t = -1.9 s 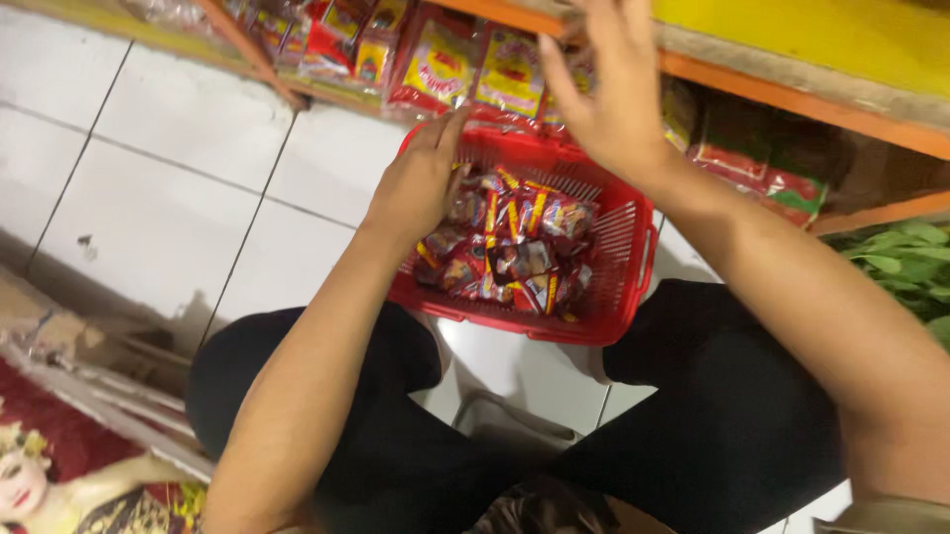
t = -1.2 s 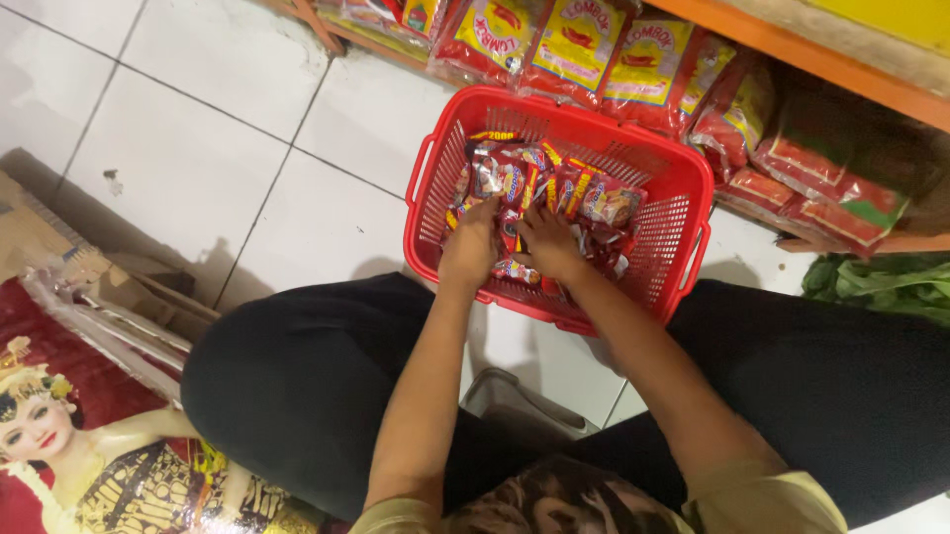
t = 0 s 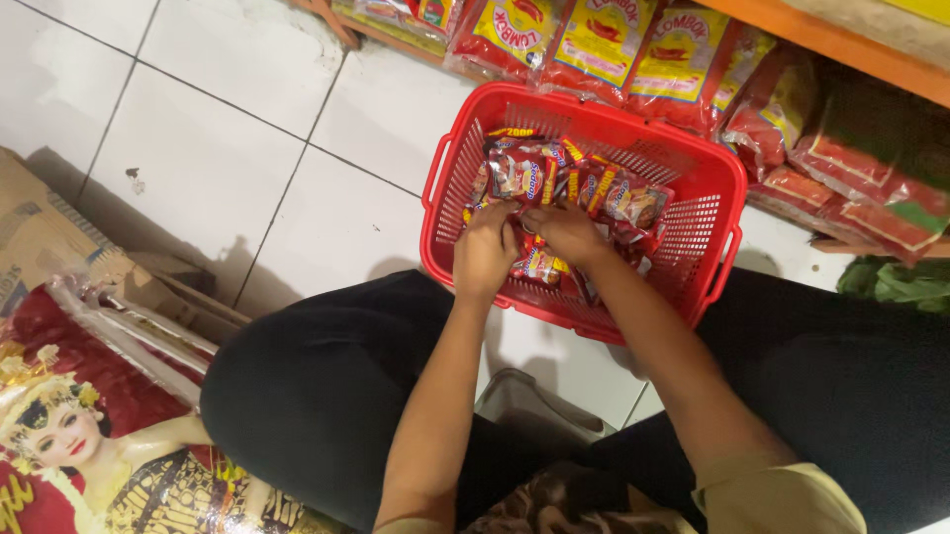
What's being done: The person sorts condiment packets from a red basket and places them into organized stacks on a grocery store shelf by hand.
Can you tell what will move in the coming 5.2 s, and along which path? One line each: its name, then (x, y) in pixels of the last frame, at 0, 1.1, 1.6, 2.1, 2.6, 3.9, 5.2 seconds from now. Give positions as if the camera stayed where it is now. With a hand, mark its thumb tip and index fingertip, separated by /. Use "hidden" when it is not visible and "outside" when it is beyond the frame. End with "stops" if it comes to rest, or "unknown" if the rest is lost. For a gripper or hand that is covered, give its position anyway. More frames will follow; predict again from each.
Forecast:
red ABC soy sauce pouch: hidden hidden (548, 200) (556, 180) (551, 185) (539, 177) (761, 85)
red ABC soy sauce pouch: hidden hidden hidden (538, 228) (539, 231) (506, 177) outside
left hand: (504, 223)/(513, 203) (497, 216)/(503, 198) (494, 209)/(495, 192) (499, 208)/(501, 192) (501, 213)/(505, 198) (509, 176)/(481, 158) outside
right hand: (547, 246)/(527, 225) (547, 235)/(536, 223) (575, 211)/(566, 176) (546, 203)/(578, 158) (546, 206)/(578, 164) (558, 182)/(557, 172) (787, 69)/(795, 36)

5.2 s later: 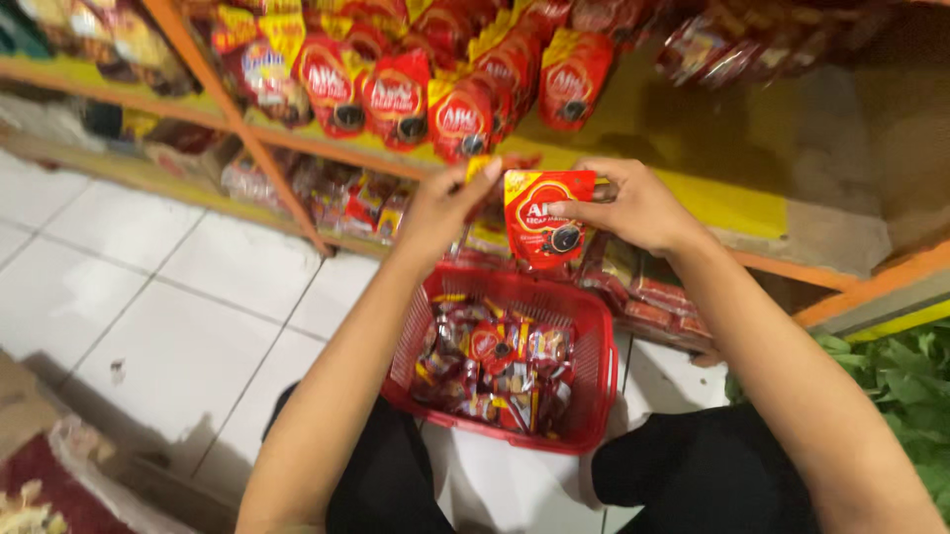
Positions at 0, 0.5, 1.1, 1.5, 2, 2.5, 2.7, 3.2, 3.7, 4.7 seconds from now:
red ABC soy sauce pouch: (548, 220) (548, 179) (534, 160) (532, 155) (587, 98) (582, 79) (583, 80) (575, 70) (575, 70) hidden
red ABC soy sauce pouch: (497, 166) (506, 174) (499, 175) (485, 170) (501, 169) (510, 168) (510, 168) (505, 165) (529, 133) (570, 91)
left hand: (492, 164)/(503, 179) (525, 162)/(515, 171) (511, 139)/(509, 137) (491, 127)/(496, 141) (496, 128)/(495, 137) (509, 132)/(504, 141) (509, 132)/(503, 140) (498, 125)/(504, 134) (474, 119)/(481, 107) (484, 140)/(504, 149)
right hand: (557, 211)/(561, 198) (542, 158)/(546, 140) (518, 162)/(516, 151) (562, 136)/(560, 153) (577, 129)/(595, 113) (575, 107)/(593, 100) (576, 110)/(596, 103) (570, 98)/(558, 109) (548, 129)/(546, 140) (571, 125)/(595, 108)

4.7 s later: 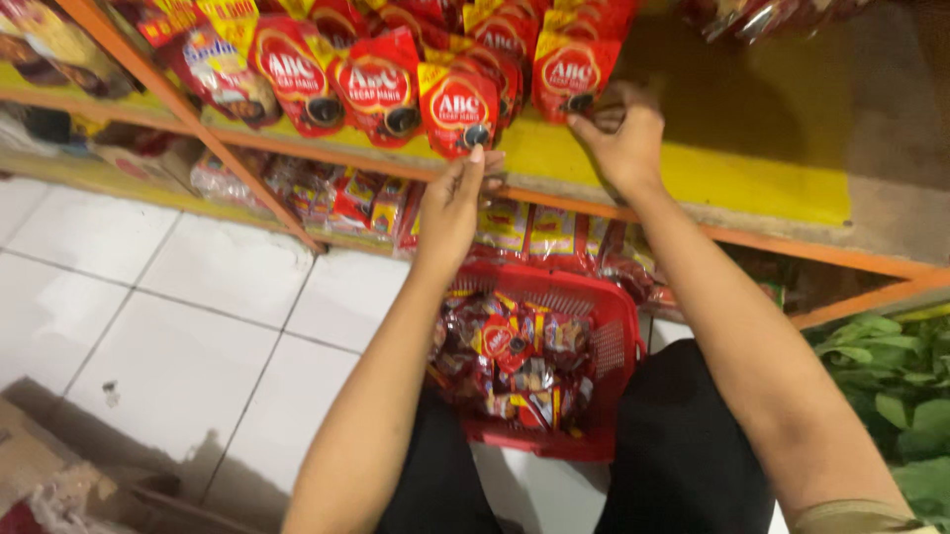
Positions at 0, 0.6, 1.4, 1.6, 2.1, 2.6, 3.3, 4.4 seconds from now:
red ABC soy sauce pouch: (506, 341) (506, 341) (479, 342) (466, 334) (453, 333) (440, 337) (432, 328) (439, 333)
red ABC soy sauce pouch: hidden hidden hidden hidden hidden hidden (522, 402) (494, 387)
dark red Sedaap sauce packet: hidden hidden hidden hidden (510, 330) (482, 334) stops
left hand: (477, 151)/(500, 156) (460, 277)/(457, 273) (432, 341)/(432, 335) (443, 337)/(441, 339) (449, 337)/(449, 346) (432, 331)/(432, 335) (420, 328)/(423, 327) (430, 329)/(431, 328)
right hand: (574, 117)/(600, 95) (481, 231)/(481, 223) (482, 358)/(487, 345) (477, 341)/(481, 334) (492, 391)/(489, 350) (516, 332)/(526, 330) (520, 383)/(518, 375) (508, 403)/(507, 403)

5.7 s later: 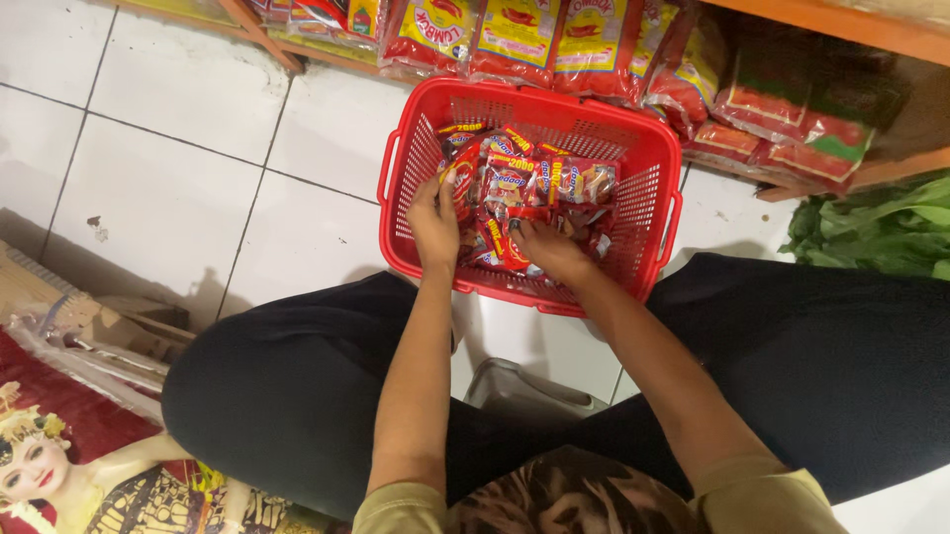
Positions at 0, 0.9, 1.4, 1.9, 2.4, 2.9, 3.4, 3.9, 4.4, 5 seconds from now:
red ABC soy sauce pouch: (462, 175) (432, 170) outside outside outside outside outside (569, 15) (590, 26) (578, 19)
red ABC soy sauce pouch: (512, 243) (493, 164) (566, 78) (559, 33) outside outside outside outside outside outside
left hand: (449, 176)/(447, 172) (416, 167)/(415, 161) outside/(498, 14) outside outside/(517, 27) outside/(467, 19) outside outside outside outside
right hand: (533, 250)/(521, 236) (515, 155)/(520, 142) (586, 12)/(584, 22) outside (511, 73)/outside outside/(576, 20) (579, 2)/outside outside outside outside

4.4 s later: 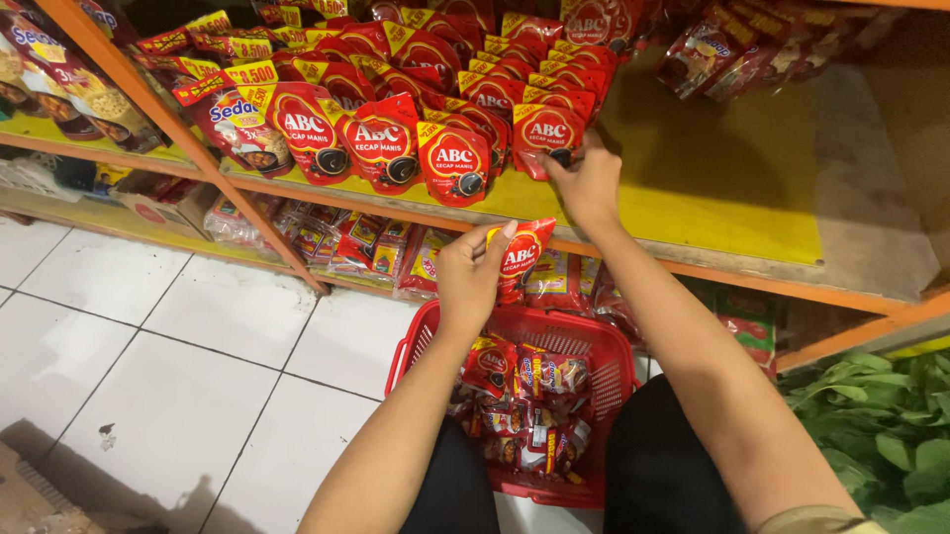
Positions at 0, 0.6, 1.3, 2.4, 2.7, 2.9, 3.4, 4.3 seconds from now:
red ABC soy sauce pouch: (518, 257) (509, 252) (517, 198) hidden hidden (527, 159) stops
red ABC soy sauce pouch: (490, 365) (490, 365) (490, 365) (490, 365) (490, 365) (490, 365) (495, 353) (489, 252)
left hand: (510, 229)/(515, 227) (499, 225)/(504, 223) (452, 214)/(463, 194) (460, 270)/(462, 263) (450, 330)/(449, 322) (474, 342)/(456, 330) (496, 347)/(486, 339) (473, 226)/(461, 218)
right hand: (540, 159)/(566, 153) (556, 153)/(596, 140) (542, 198)/(539, 210) (568, 190)/(578, 193) (497, 313)/(497, 284) (513, 344)/(491, 283) (540, 345)/(511, 300) (517, 252)/(525, 247)

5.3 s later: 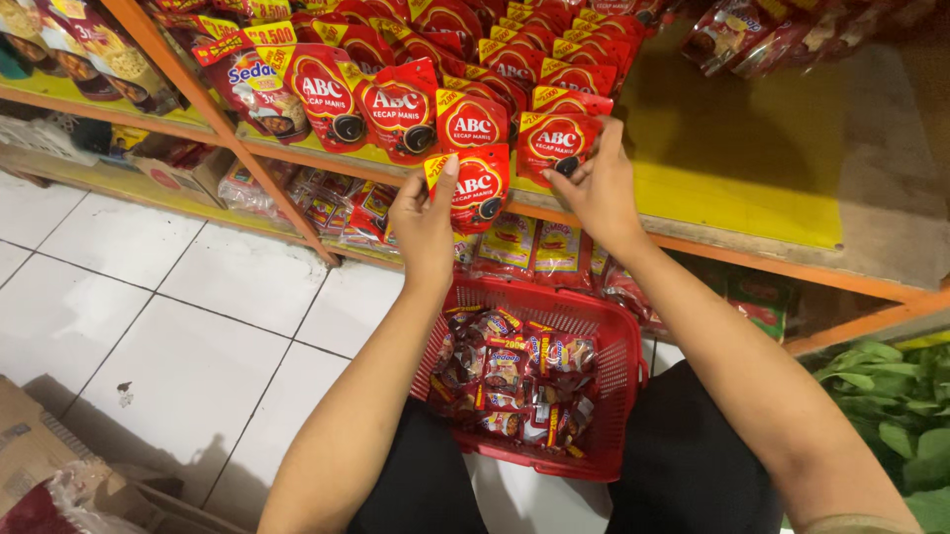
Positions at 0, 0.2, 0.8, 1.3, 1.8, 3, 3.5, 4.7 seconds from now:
red ABC soy sauce pouch: (473, 188) (476, 189) (519, 173) (540, 151) (550, 127) (533, 150) (538, 150) hidden
left hand: (447, 165)/(455, 164) (450, 166)/(458, 166) (480, 163)/(479, 143) (529, 206)/(543, 148) (547, 192)/(551, 129) (492, 176)/(482, 127) (479, 192)/(470, 140) (459, 377)/(454, 353)
right hand: (547, 173)/(592, 122) (548, 175)/(603, 113) (541, 166)/(546, 189) (539, 185)/(565, 151) (552, 164)/(579, 136) (561, 147)/(548, 170) (573, 167)/(584, 163) (489, 380)/(503, 368)

